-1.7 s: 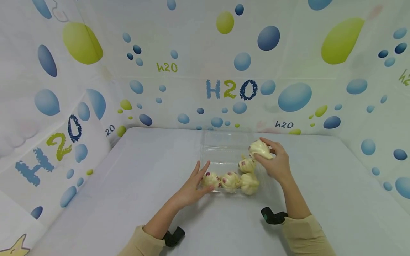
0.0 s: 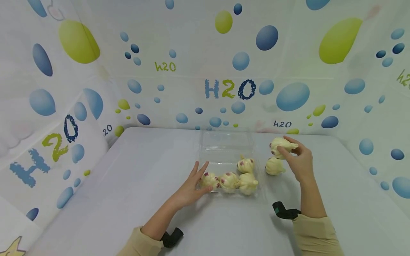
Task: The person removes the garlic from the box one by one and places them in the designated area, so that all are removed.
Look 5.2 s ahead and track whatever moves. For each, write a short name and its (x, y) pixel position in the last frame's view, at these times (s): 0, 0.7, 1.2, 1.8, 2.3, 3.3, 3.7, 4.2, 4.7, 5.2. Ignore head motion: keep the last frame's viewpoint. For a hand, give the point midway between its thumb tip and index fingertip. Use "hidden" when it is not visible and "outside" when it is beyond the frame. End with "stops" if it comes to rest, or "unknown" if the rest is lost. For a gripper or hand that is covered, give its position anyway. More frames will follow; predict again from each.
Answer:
garlic bulb: (280, 148) (291, 148) (296, 149) (298, 152) (296, 157) (291, 166) stops
right hand: (277, 141) (288, 142) (294, 143) (296, 146) (295, 151) (287, 160) (285, 161) (286, 160) (288, 158) (294, 151)

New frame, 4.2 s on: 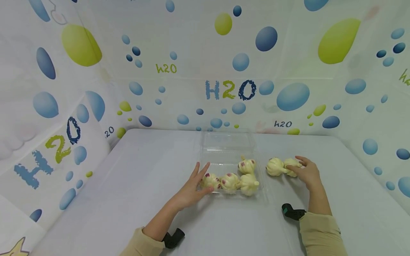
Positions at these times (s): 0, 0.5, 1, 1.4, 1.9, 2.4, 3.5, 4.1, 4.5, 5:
right hand: (287, 161) (290, 158) (295, 151) (292, 146) (281, 146) (267, 148) (242, 157) (239, 160) (234, 162) (229, 164)

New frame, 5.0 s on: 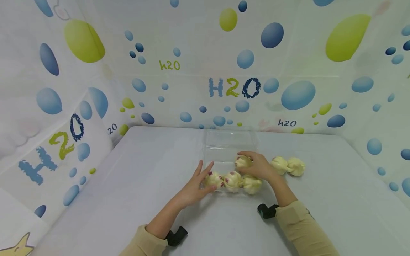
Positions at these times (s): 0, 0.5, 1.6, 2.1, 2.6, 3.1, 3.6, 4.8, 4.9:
garlic bulb: (243, 164) (241, 166) (245, 155) (253, 154) (263, 152) (273, 152) (283, 150) (315, 150) (317, 150)
right hand: (232, 162) (232, 165) (237, 154) (243, 153) (254, 151) (264, 150) (276, 148) (307, 146) (310, 146)

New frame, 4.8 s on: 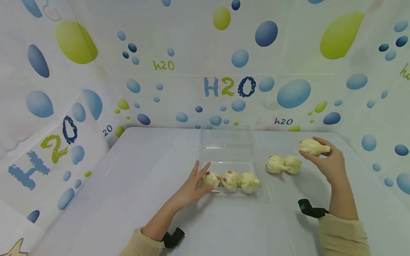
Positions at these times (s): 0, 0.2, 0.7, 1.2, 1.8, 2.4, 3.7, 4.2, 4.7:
garlic bulb: (311, 148) (312, 147) (315, 150) (314, 156) (313, 163) (311, 167) stops
right hand: (303, 144) (305, 144) (309, 147) (308, 152) (307, 160) (305, 162) (306, 150) (309, 147) (298, 147)

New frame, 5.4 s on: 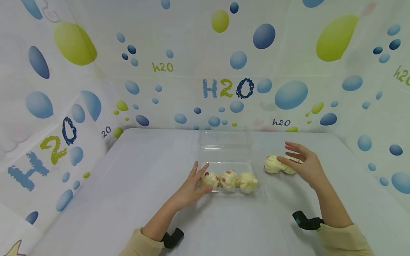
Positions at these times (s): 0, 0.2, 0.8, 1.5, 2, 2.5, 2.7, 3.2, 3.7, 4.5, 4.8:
right hand: (278, 149) (273, 149) (251, 155) (231, 159) (219, 161) (208, 164) (205, 166) (200, 171) (199, 174) stops

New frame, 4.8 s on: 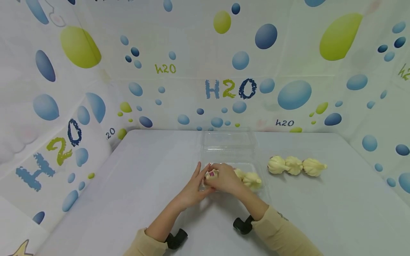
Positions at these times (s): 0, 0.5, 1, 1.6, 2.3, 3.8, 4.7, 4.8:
garlic bulb: (213, 176) (220, 173) (225, 167) (232, 163) (240, 163) (272, 160) (284, 167) (285, 169)
right hand: (201, 176) (207, 173) (214, 166) (223, 159) (231, 159) (264, 156) (278, 161) (278, 163)

